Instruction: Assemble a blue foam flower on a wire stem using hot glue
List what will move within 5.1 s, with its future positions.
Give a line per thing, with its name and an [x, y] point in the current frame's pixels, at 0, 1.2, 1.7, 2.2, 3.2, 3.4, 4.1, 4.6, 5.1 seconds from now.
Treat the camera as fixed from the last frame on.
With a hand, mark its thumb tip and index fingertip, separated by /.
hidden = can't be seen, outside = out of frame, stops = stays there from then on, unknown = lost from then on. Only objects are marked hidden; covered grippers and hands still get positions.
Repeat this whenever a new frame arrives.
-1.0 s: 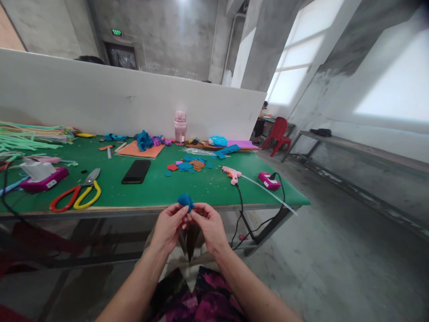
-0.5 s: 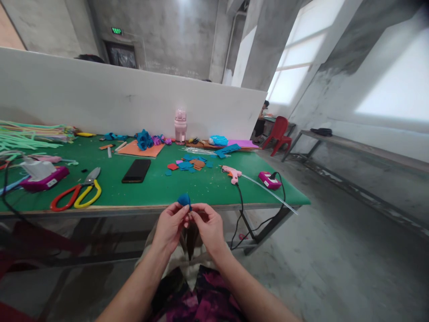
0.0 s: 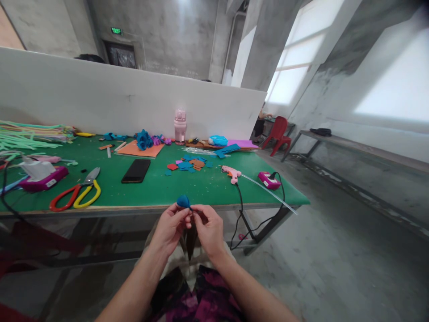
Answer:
blue foam flower bud: [184, 202] [181, 204] [192, 207] [191, 202] [196, 206] [197, 204] [190, 198] [184, 166] [191, 154]
left hand: [192, 210]/[189, 206] [190, 208]/[186, 208] [196, 216]/[193, 207] [194, 215]/[194, 211] [193, 215]/[197, 218] [195, 216]/[198, 215] [194, 212]/[193, 212] [189, 176]/[186, 176] [194, 162]/[191, 162]
right hand: [197, 213]/[191, 208] [196, 214]/[189, 212] [196, 215]/[192, 213] [191, 217]/[187, 218] [194, 214]/[193, 211] [194, 212]/[194, 209] [191, 208]/[191, 205] [232, 172]/[229, 172] [230, 176]/[232, 179]

